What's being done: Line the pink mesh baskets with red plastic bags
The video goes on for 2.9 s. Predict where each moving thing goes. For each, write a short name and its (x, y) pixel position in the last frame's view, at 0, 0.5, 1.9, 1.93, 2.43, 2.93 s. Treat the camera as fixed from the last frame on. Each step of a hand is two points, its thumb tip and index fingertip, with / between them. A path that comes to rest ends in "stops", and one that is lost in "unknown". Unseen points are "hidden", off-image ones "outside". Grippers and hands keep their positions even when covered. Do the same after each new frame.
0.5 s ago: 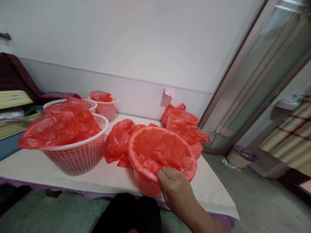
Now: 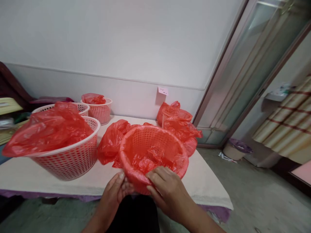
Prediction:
pink mesh basket: (153, 160) (152, 164) (153, 177) (154, 177) (157, 174) hidden
red plastic bag liner: (154, 157) (151, 164) (155, 177) (156, 177) (163, 174) (145, 172)
left hand: (124, 173)/(128, 176) (121, 171)/(120, 171) (140, 203)/(142, 206) (140, 202)/(142, 206) (142, 200)/(146, 191) unknown
right hand: (150, 184)/(148, 182) (152, 199)/(150, 204) (192, 167)/(186, 167) (192, 167)/(187, 168) (199, 159)/(197, 163) (142, 227)/(140, 230)

